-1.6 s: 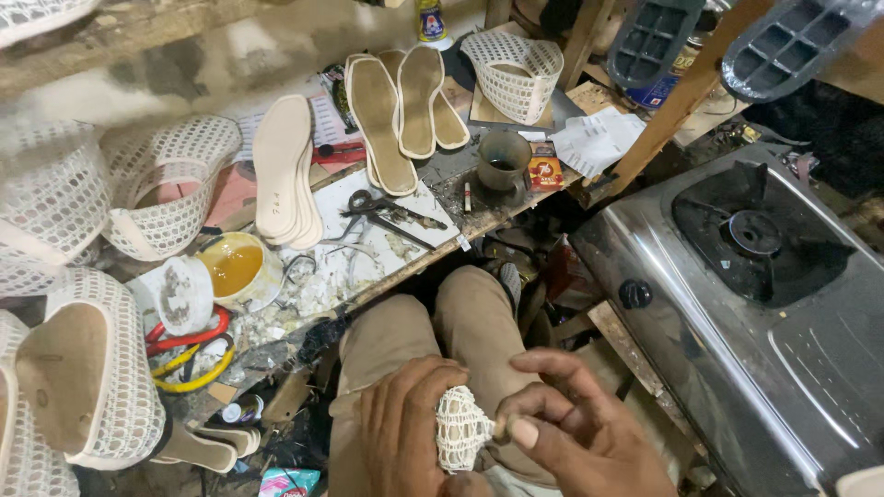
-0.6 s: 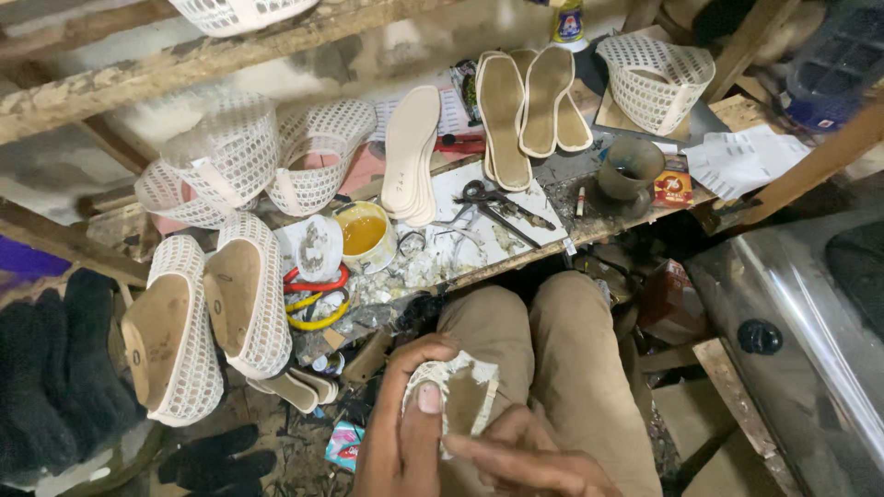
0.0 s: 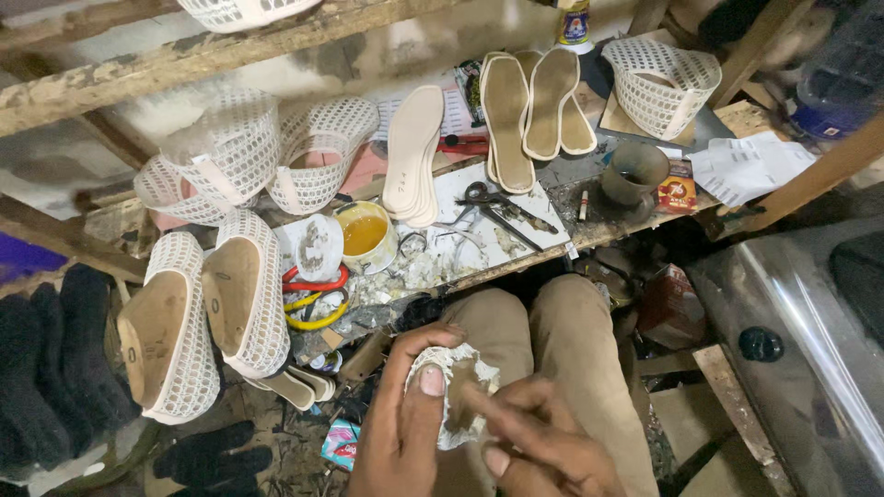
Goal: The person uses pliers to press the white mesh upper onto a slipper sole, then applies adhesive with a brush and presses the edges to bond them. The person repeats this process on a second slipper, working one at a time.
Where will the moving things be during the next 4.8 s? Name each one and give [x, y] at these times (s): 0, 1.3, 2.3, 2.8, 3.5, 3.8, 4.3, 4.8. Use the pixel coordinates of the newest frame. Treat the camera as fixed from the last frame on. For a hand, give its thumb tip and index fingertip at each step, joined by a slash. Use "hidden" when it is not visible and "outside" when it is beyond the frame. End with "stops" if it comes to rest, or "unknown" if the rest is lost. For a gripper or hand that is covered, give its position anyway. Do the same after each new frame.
white mesh slipper on a shoe last: [456, 398] [505, 410] [643, 389] [631, 387] outside outside [817, 341] [577, 373]
left hand: [427, 369]/[448, 344] [384, 352]/[447, 361] [633, 386]/[603, 349] [600, 375]/[593, 357] [421, 329]/[437, 343] [413, 335]/[435, 344] [469, 342]/[487, 335] [575, 302]/[533, 252]
right hand: [496, 453]/[478, 396] [606, 378]/[620, 314] [692, 424]/[629, 379] [679, 433]/[631, 398] outside outside unknown

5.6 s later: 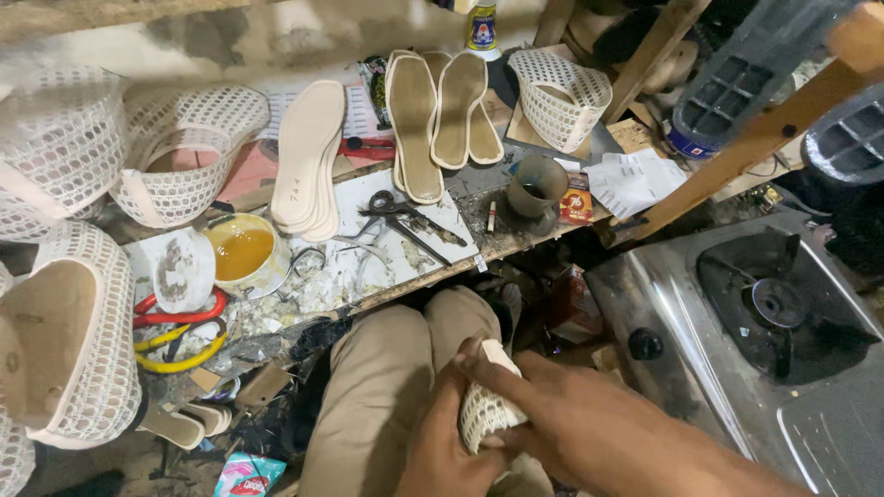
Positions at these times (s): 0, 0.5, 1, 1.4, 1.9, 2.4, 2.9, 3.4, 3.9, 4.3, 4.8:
white mesh slipper on a shoe last: [489, 398] [528, 477] [534, 487] [519, 441] [431, 403] [425, 405] [376, 391] [345, 416] [385, 396] [376, 395] [396, 393]
black metal pliers: [405, 222] [405, 222] [405, 222] [405, 222] [405, 222] [405, 222] [405, 222] [405, 222] [394, 209] [466, 285] [432, 394]
left hand: [510, 440]/[466, 349] [486, 472]/[497, 424] [523, 483]/[485, 403] [519, 473]/[490, 365] [442, 363]/[396, 297] [436, 374]/[390, 300] [327, 358]/[298, 335] [305, 437]/[288, 414] [348, 466]/[321, 417] [345, 435]/[328, 391] [375, 447]/[361, 386]
right hand: [514, 443]/[477, 368] [519, 489]/[524, 433] outside/[576, 438] [529, 481]/[518, 378] [440, 350]/[427, 296] [430, 354]/[417, 316] [419, 388]/[416, 353] [395, 346]/[366, 318] [383, 207]/[392, 190] [438, 305]/[449, 291] [455, 449]/[447, 406]

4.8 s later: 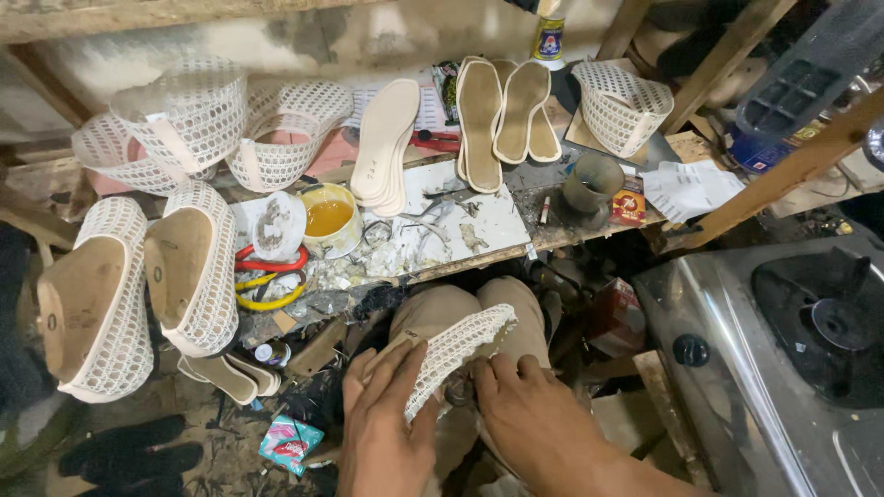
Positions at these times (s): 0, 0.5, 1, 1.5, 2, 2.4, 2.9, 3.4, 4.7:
white mesh slipper on a shoe last: [449, 356] [426, 363] [430, 368] [442, 347] [448, 337] [450, 329] [453, 328] [440, 346] [443, 356]
black metal pliers: [477, 370] [467, 306] [435, 342] [439, 397] [439, 388] [456, 364] [462, 355] [462, 346] [491, 405]
left hand: [426, 402]/[419, 345] [393, 395]/[386, 355] [404, 387]/[396, 352] [408, 412]/[403, 362] [409, 372]/[400, 332] [423, 393]/[427, 326] [421, 375]/[438, 317] [431, 348]/[428, 305] [448, 314]/[432, 280]
right hand: [497, 418]/[492, 378] [488, 321]/[471, 291] [457, 352]/[437, 327] [473, 427]/[464, 407] [477, 416]/[466, 385] [482, 398]/[479, 374] [490, 386]/[485, 366] [470, 369]/[474, 359] [478, 409]/[471, 406]

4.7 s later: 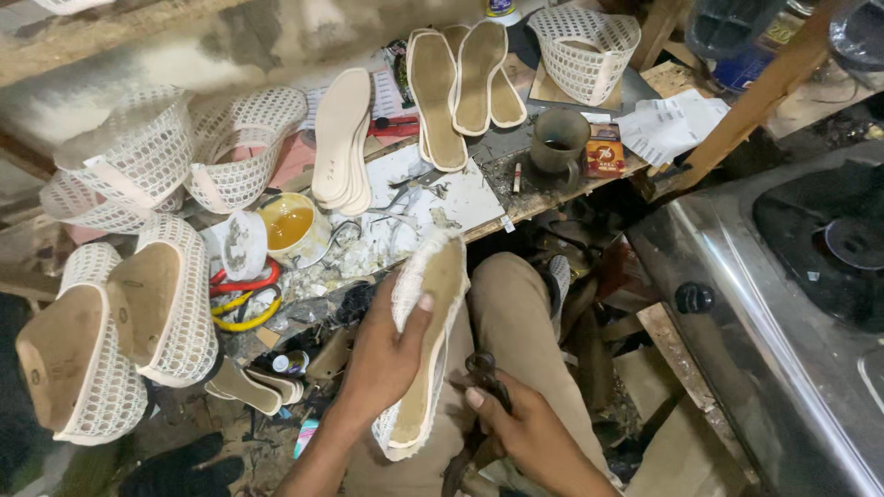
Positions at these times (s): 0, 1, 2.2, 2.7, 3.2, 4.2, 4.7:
white mesh slipper on a shoe last: [425, 345] [405, 383] [404, 366] [409, 357] [408, 359] [408, 384] [391, 419]
black metal pliers: [490, 384] [434, 406] [419, 403] [443, 371] [430, 361] [476, 382] [418, 462]
left hand: [422, 302]/[405, 270] [385, 418]/[364, 373] [392, 419]/[371, 366] [403, 410]/[395, 359] [399, 405]/[394, 358] [413, 338]/[395, 309] [360, 425]/[362, 384]
right hand: [473, 391]/[469, 388] [457, 427]/[444, 399] [458, 426]/[439, 395] [484, 405]/[461, 368] [467, 380]/[451, 357] [482, 402]/[479, 379] [452, 486]/[435, 459]

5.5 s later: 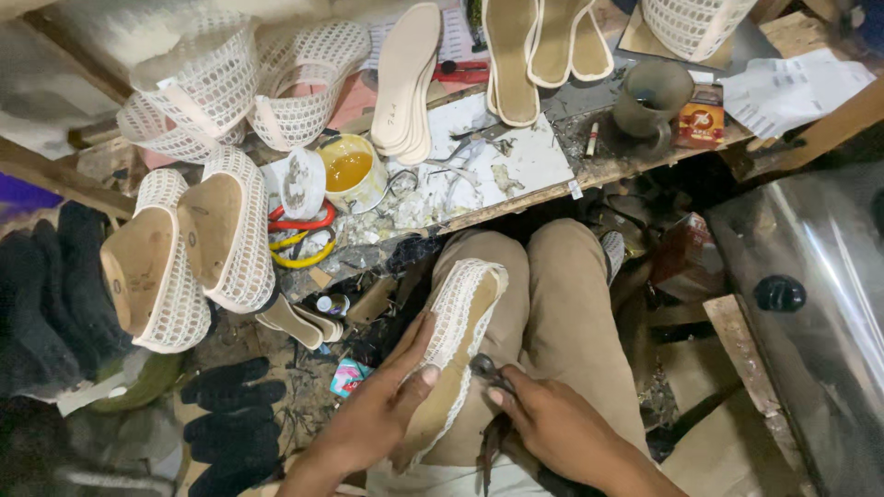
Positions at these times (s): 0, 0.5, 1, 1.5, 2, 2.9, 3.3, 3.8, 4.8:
white mesh slipper on a shoe last: [447, 352] [436, 366] [439, 355] [417, 346] [483, 294] [575, 265] outside outside [498, 283]
black metal pliers: [495, 380] [506, 380] [528, 370] [483, 137] [493, 145] stops
left hand: [425, 371]/[429, 323] [410, 387]/[410, 339] [463, 278]/[450, 229] [375, 243]/[358, 203] [404, 209]/[411, 174] [545, 245]/[553, 226] [505, 257]/[510, 241] [498, 286]/[500, 261] [460, 261]/[473, 247]
right hand: [496, 397]/[496, 384] [501, 388]/[508, 395] [520, 382]/[528, 341] [496, 174]/[490, 127] [524, 294]/[503, 265] [554, 336]/[656, 259] outside outside [499, 317]/[517, 257]

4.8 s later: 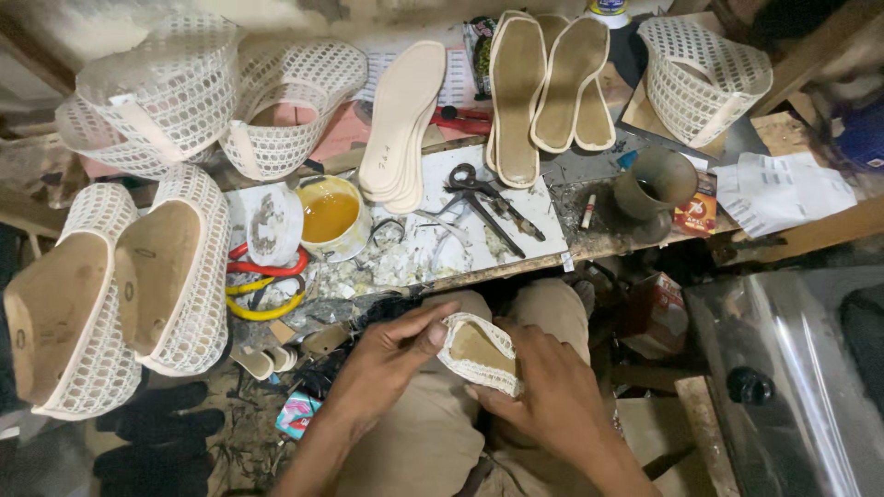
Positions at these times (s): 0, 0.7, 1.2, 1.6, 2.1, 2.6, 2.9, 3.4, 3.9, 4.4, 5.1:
white mesh slipper on a shoe last: [479, 355] [481, 353] [482, 353] [490, 350] [488, 347] [489, 350] [489, 349] [488, 350] [448, 409] [456, 427] [474, 448]
left hand: [442, 330]/[455, 308] [462, 324]/[464, 309] [459, 337]/[461, 314] [461, 346]/[465, 310] [459, 343]/[467, 312] [461, 348]/[458, 308] [460, 355]/[455, 306] [476, 353]/[457, 298] [431, 286]/[468, 322] [452, 322]/[479, 349] [495, 341]/[512, 366]
right hand: [477, 391]/[501, 327] [481, 390]/[507, 322] [482, 392]/[506, 324] [488, 387]/[512, 319] [484, 389]/[507, 321] [484, 388]/[507, 320] [486, 386]/[508, 319] [488, 381]/[512, 316] [465, 407]/[491, 342] [494, 378]/[494, 358] [550, 432]/[533, 391]

